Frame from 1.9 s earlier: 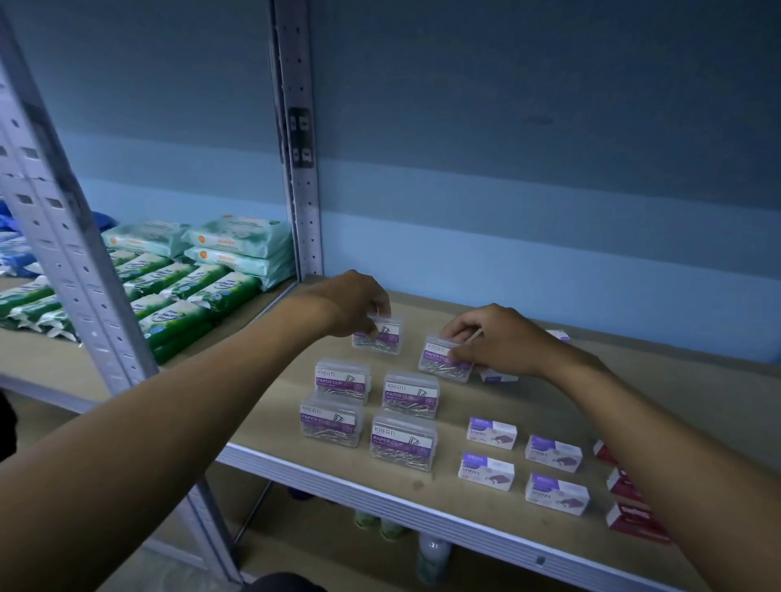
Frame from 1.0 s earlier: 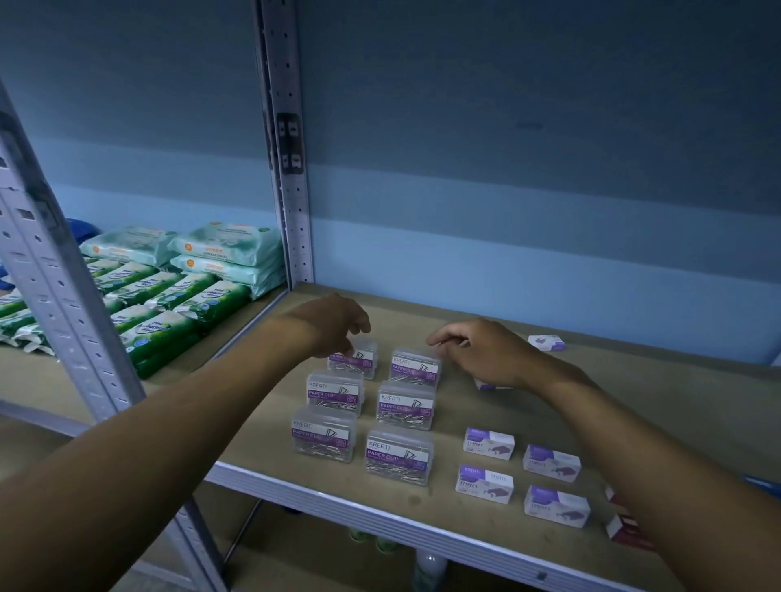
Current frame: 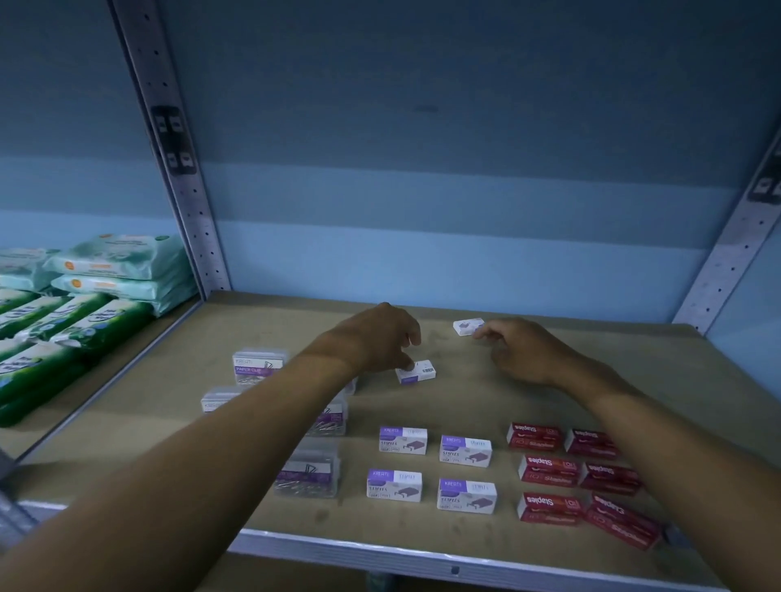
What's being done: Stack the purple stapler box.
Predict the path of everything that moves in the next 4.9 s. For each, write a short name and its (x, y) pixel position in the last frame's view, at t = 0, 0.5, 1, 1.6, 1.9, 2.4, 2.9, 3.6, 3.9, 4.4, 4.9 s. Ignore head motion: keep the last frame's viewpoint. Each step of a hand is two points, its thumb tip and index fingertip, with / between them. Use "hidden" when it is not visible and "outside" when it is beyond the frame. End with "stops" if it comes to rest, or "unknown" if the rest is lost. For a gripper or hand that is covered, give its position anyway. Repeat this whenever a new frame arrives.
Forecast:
purple and white staple box: (415, 372) (418, 372) (420, 372) (420, 380) (415, 393) (404, 398) (402, 398) (399, 413) stops
purple and white staple box: (469, 327) (468, 327) (468, 336) (486, 363) (505, 377) (488, 394) (482, 397) (459, 419) stops
left hand: (410, 364)/(415, 343) (426, 376)/(432, 352) (419, 386)/(430, 362) (419, 384)/(429, 372) (413, 393)/(426, 383) (406, 395)/(420, 386) (402, 396)/(414, 388) (402, 411)/(410, 401) (414, 407)/(417, 388) (521, 446)/(527, 428) (713, 533)/(718, 504)
right hand: (501, 353)/(474, 338) (485, 336)/(464, 316) (477, 344)/(474, 336) (502, 352)/(475, 350) (495, 379)/(470, 375) (473, 395)/(454, 377) (478, 395)/(469, 385) (456, 419)/(445, 407) (479, 399)/(463, 395) (667, 457)/(636, 433) outside

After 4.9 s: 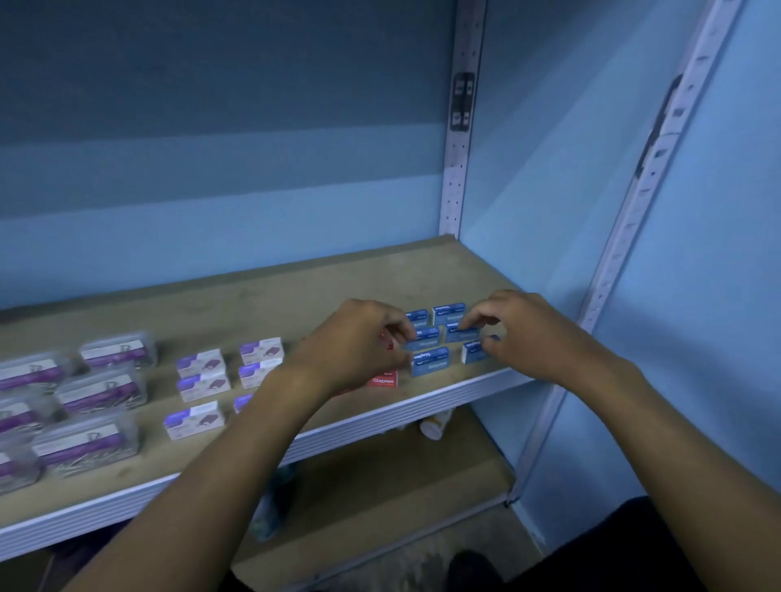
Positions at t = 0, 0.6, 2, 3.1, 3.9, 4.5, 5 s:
blue staple box: (423, 338) hidden (426, 335) (431, 337) (438, 354) stops
blue staple box: (460, 331) (460, 331) (462, 329) (463, 331) (465, 343) (471, 344) (471, 346)
left hand: (411, 354)/(416, 336) (442, 358)/(444, 344) (451, 341)/(446, 322) (431, 331)/(444, 316) (446, 340)/(447, 331) (450, 360)/(448, 335) (450, 361)/(448, 338)
right hand: (484, 342)/(460, 329) (478, 353)/(463, 338) (466, 332)/(458, 319) (461, 322)/(445, 315) (470, 327)/(450, 330) (476, 350)/(453, 336) (476, 350)/(455, 336)

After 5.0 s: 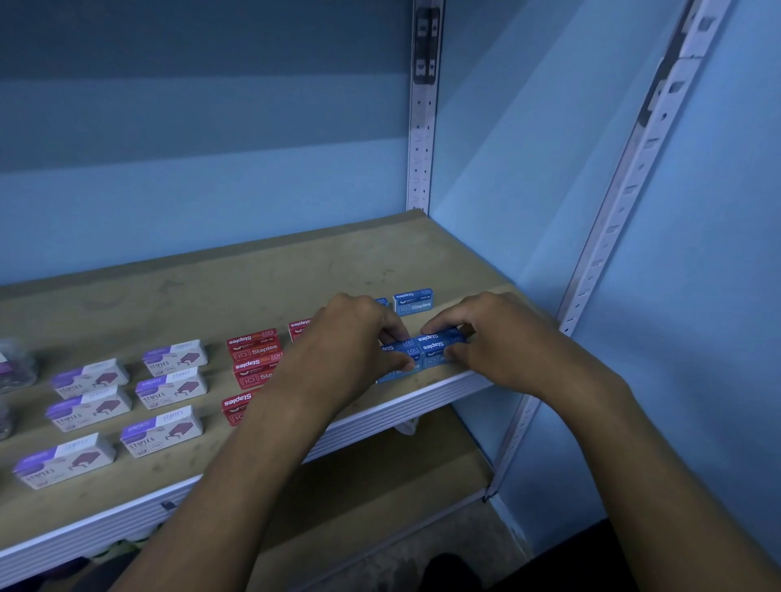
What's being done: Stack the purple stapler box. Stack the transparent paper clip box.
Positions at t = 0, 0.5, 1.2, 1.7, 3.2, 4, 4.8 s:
blue staple box: (381, 303) (381, 303) (372, 308) (382, 308) (398, 345) (395, 338) hidden
blue staple box: (412, 302) (412, 302) (412, 302) (414, 301) (427, 333) (433, 328) hidden
left hand: (413, 363)/(411, 333) (415, 351)/(407, 310) (376, 312)/(379, 289) (383, 309)/(394, 293) (405, 331)/(409, 324) (416, 363)/(407, 321) (283, 383)/(281, 356)
right hand: (445, 346)/(419, 330) (431, 326)/(421, 292) (406, 304)/(393, 286) (419, 300)/(401, 291) (423, 327)/(413, 321) (432, 362)/(416, 320) (319, 369)/(304, 339)

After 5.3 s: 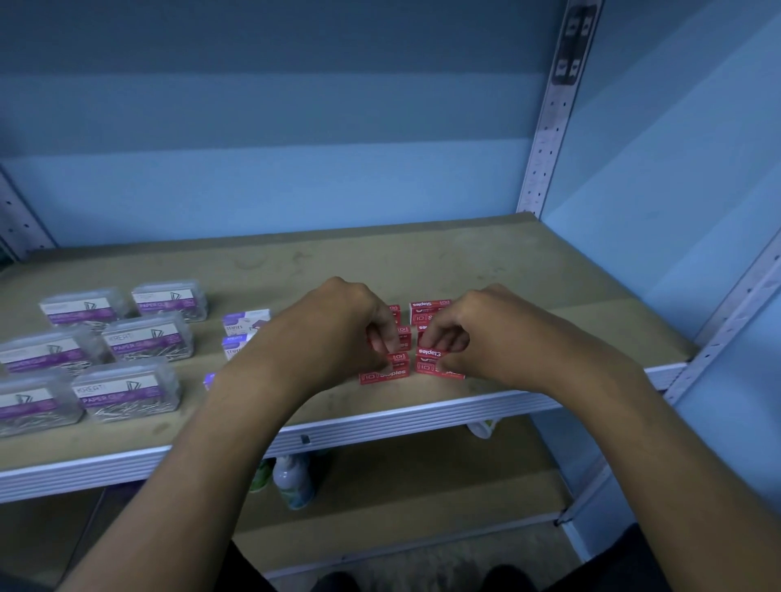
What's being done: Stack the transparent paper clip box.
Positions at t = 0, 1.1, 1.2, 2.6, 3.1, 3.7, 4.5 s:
red staple box: (402, 338) (399, 341) (399, 341) (396, 352) (398, 359) (400, 353) (389, 353)
left hand: (387, 358)/(401, 345) (398, 349)/(411, 335) (403, 341)/(411, 326) (402, 339)/(418, 327) (419, 339)/(417, 334) (408, 367)/(414, 340) (398, 314)/(395, 279)
right hand: (437, 362)/(420, 346) (434, 344)/(423, 329) (436, 328)/(426, 313) (427, 334)/(410, 325) (427, 334)/(412, 332) (432, 362)/(414, 342) (419, 309)/(409, 290)

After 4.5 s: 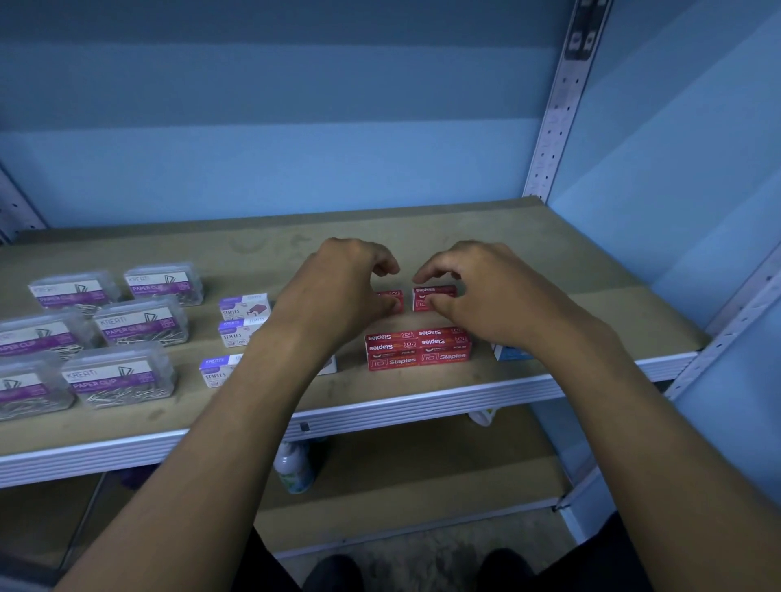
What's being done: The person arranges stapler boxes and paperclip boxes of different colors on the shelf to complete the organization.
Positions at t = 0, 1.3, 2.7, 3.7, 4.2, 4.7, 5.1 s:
red staple box: (388, 302) (393, 313) (394, 328) (390, 329) (371, 332) hidden hidden
red staple box: (433, 298) (430, 311) (437, 325) (432, 325) hidden hidden hidden
left hand: (400, 300)/(398, 263) (392, 309)/(409, 296) (408, 363)/(405, 310) (397, 349)/(400, 307) (303, 312)/(304, 290) (248, 329)/(252, 303) (248, 330)/(254, 307)
right hand: (422, 294)/(412, 275) (427, 300)/(414, 298) (418, 363)/(402, 307) (416, 353)/(402, 296) (351, 312)/(340, 288) (298, 314)/(285, 298) (299, 326)/(283, 313)

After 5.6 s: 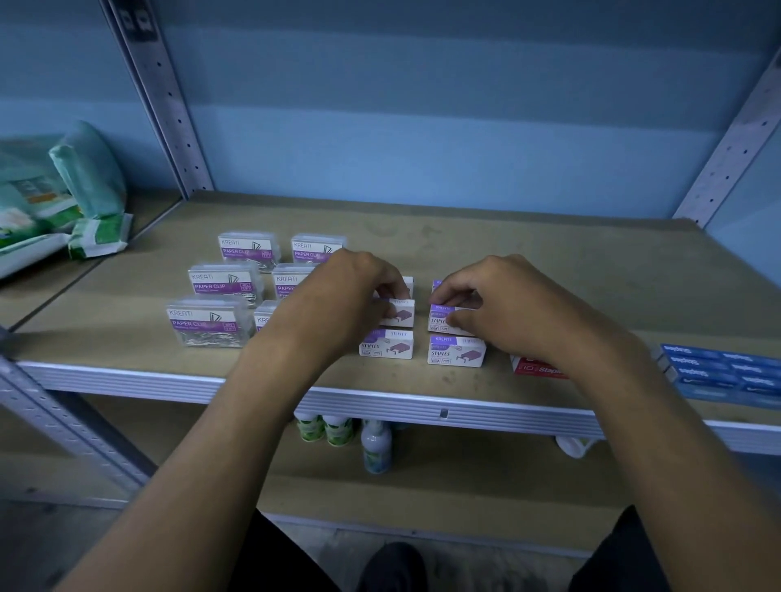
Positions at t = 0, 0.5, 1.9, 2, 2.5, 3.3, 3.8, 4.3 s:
purple and white staple box: (392, 312) (394, 322) hidden hidden hidden (400, 327) stops
purple and white staple box: (386, 343) (386, 343) (395, 340) stops
left hand: (386, 302)/(404, 295) (392, 310)/(406, 302) (397, 347)/(413, 319) (398, 346)/(414, 320) (414, 349)/(423, 325) (419, 310)/(419, 279) (403, 286)/(407, 259) (385, 279)/(405, 278)
right hand: (452, 314)/(431, 302) (456, 312)/(431, 304) (442, 354)/(433, 329) (444, 355)/(433, 332) (441, 352)/(431, 332) (446, 297)/(433, 286) (450, 289)/(440, 255) (470, 291)/(434, 281)

